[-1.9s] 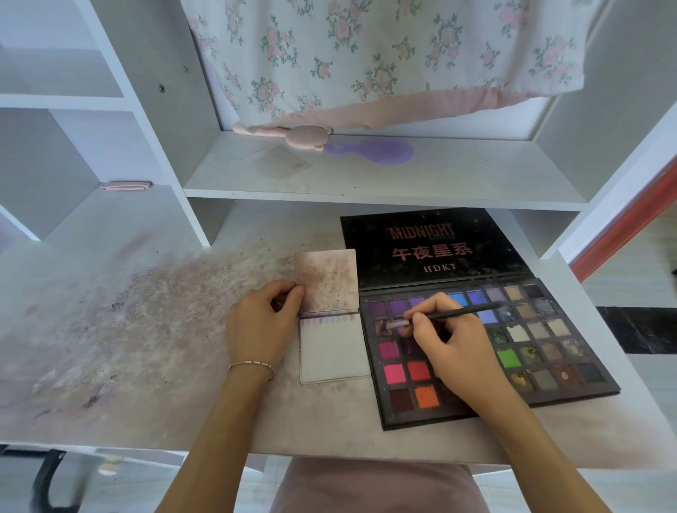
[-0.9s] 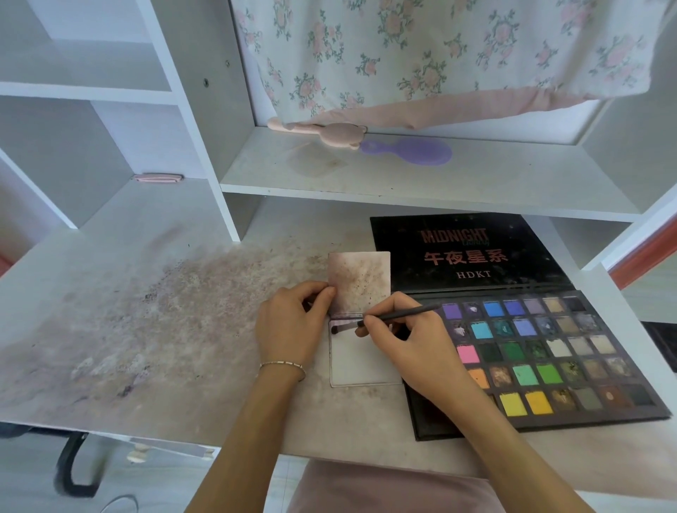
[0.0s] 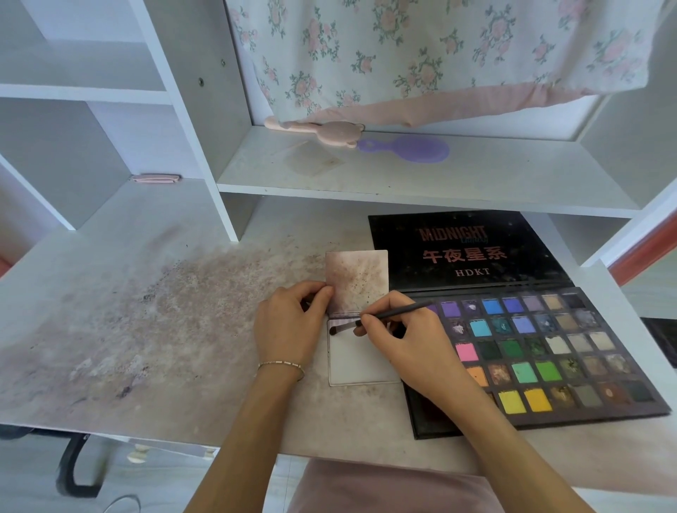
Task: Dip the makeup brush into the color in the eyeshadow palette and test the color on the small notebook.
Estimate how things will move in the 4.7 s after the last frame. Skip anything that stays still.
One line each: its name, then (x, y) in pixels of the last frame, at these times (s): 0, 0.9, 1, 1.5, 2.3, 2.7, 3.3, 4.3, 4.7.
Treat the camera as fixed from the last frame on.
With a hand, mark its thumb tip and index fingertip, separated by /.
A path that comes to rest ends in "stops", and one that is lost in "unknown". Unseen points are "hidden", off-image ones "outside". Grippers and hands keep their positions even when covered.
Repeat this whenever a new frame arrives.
black-handled makeup brush: (383, 315) (383, 317) (401, 307) (506, 299) (493, 310) (502, 309) (412, 312) (388, 316) (388, 314)
right hand: (360, 315)/(359, 319) (359, 316)/(358, 321) (375, 305)/(371, 308) (472, 300)/(461, 303) (462, 313)/(456, 321) (471, 314)/(465, 321) (381, 316)/(382, 315) (365, 320)/(363, 320) (365, 317)/(364, 319)

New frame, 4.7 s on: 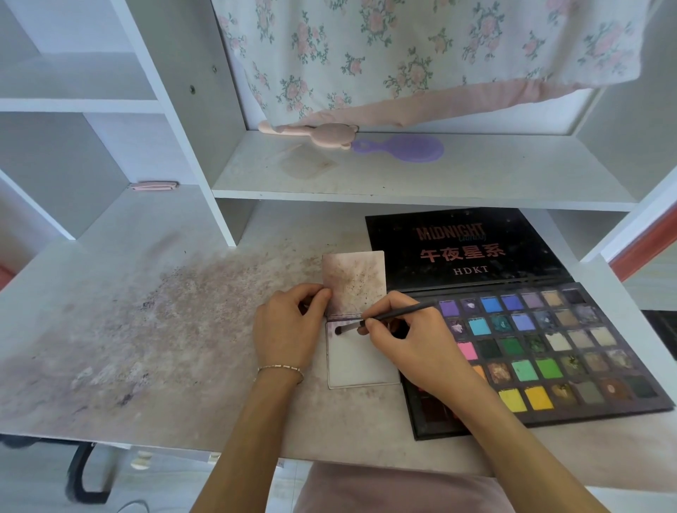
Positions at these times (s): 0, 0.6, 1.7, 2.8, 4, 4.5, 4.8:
black-handled makeup brush: (385, 315) (385, 316) (479, 293) (515, 307) (444, 305) (393, 314) (392, 317)
right hand: (363, 319)/(360, 321) (362, 320)/(359, 321) (446, 291)/(431, 284) (471, 315)/(472, 322) (411, 309)/(409, 312) (366, 317)/(364, 317) (364, 320)/(363, 322)

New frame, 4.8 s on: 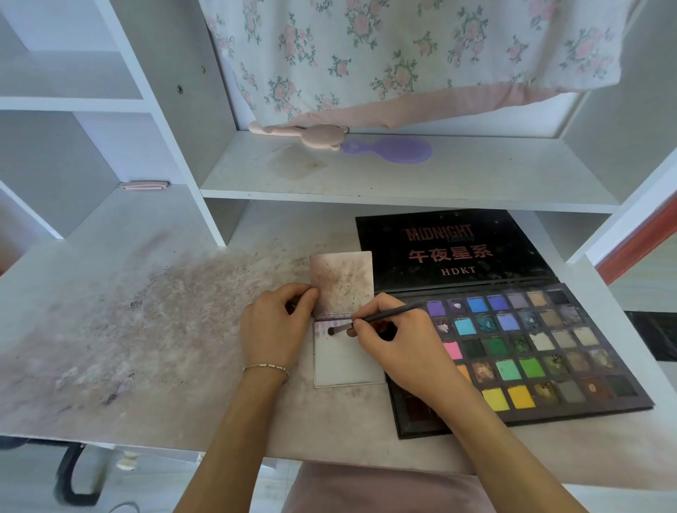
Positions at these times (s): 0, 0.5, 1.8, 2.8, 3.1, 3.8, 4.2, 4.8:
black-handled makeup brush: (378, 316) (377, 315) (377, 315) (535, 326) (530, 301) (523, 304) (524, 305) (391, 312)
right hand: (350, 320)/(349, 322) (351, 319)/(350, 322) (350, 320)/(349, 323) (495, 312)/(490, 307) (491, 302)/(484, 307) (485, 303)/(481, 313) (485, 306)/(481, 311) (359, 315)/(363, 321)

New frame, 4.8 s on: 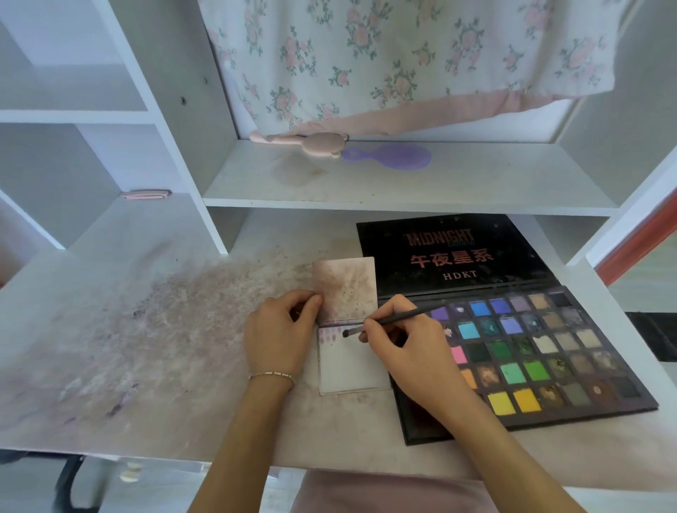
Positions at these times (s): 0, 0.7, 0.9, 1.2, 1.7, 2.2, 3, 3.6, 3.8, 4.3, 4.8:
black-handled makeup brush: (395, 317) (384, 322) (384, 324) (385, 324) (384, 323) (400, 314) (562, 304) (542, 305) (544, 306) (550, 304) (419, 309)
right hand: (362, 321)/(367, 327) (355, 325)/(358, 331) (354, 328)/(357, 333) (355, 328)/(359, 333) (354, 327)/(358, 332) (364, 312)/(364, 314) (517, 305)/(513, 313) (505, 309)/(501, 315) (502, 310)/(500, 317) (506, 308)/(504, 315) (384, 314)/(388, 317)

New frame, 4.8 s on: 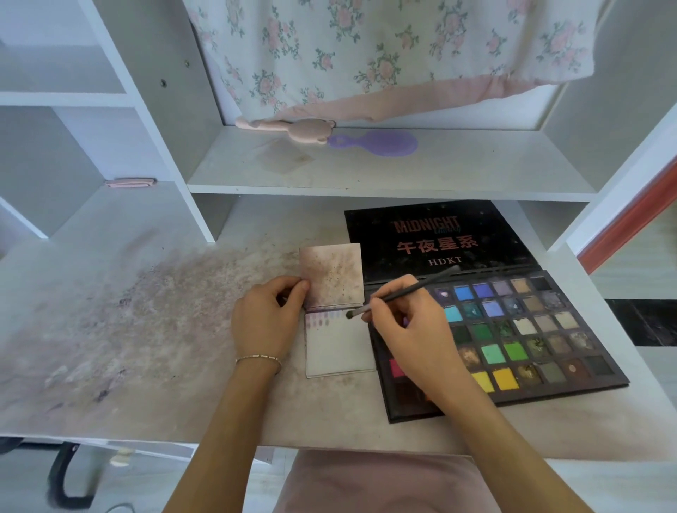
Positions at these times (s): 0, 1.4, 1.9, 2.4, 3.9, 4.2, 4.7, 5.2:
black-handled makeup brush: (402, 292) (375, 303) (375, 304) (375, 303) (563, 301) (548, 302) (554, 303) (557, 301)
right hand: (368, 297)/(372, 300) (346, 308)/(351, 313) (345, 308)/(350, 314) (344, 309)/(349, 314) (515, 298)/(515, 298) (505, 303)/(505, 299) (510, 302)/(512, 304) (509, 301)/(512, 299)

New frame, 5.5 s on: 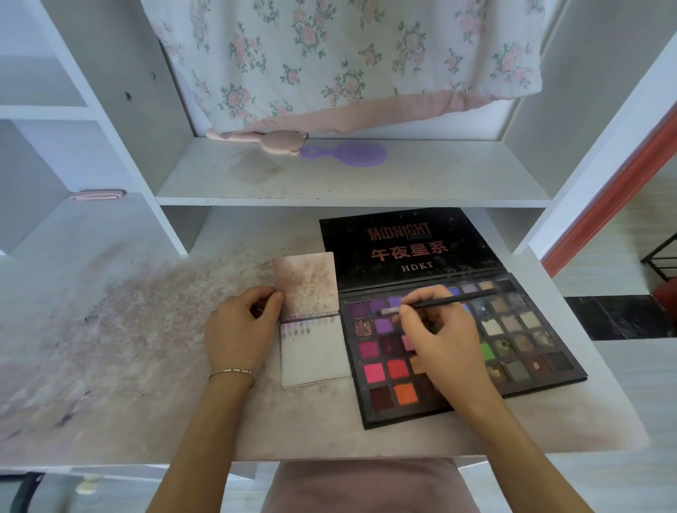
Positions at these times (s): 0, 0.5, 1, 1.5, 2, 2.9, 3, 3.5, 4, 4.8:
black-handled makeup brush: (439, 301) (356, 306) (355, 310) (355, 309) (354, 309) (354, 308) (356, 309) (434, 298) (540, 314) (533, 314)
right hand: (398, 305)/(398, 307) (329, 308)/(334, 311) (330, 313)/(333, 317) (329, 312)/(334, 317) (327, 313)/(332, 319) (328, 313)/(333, 319) (329, 313)/(334, 319) (404, 290)/(390, 288) (504, 300)/(500, 294) (500, 305)/(495, 301)

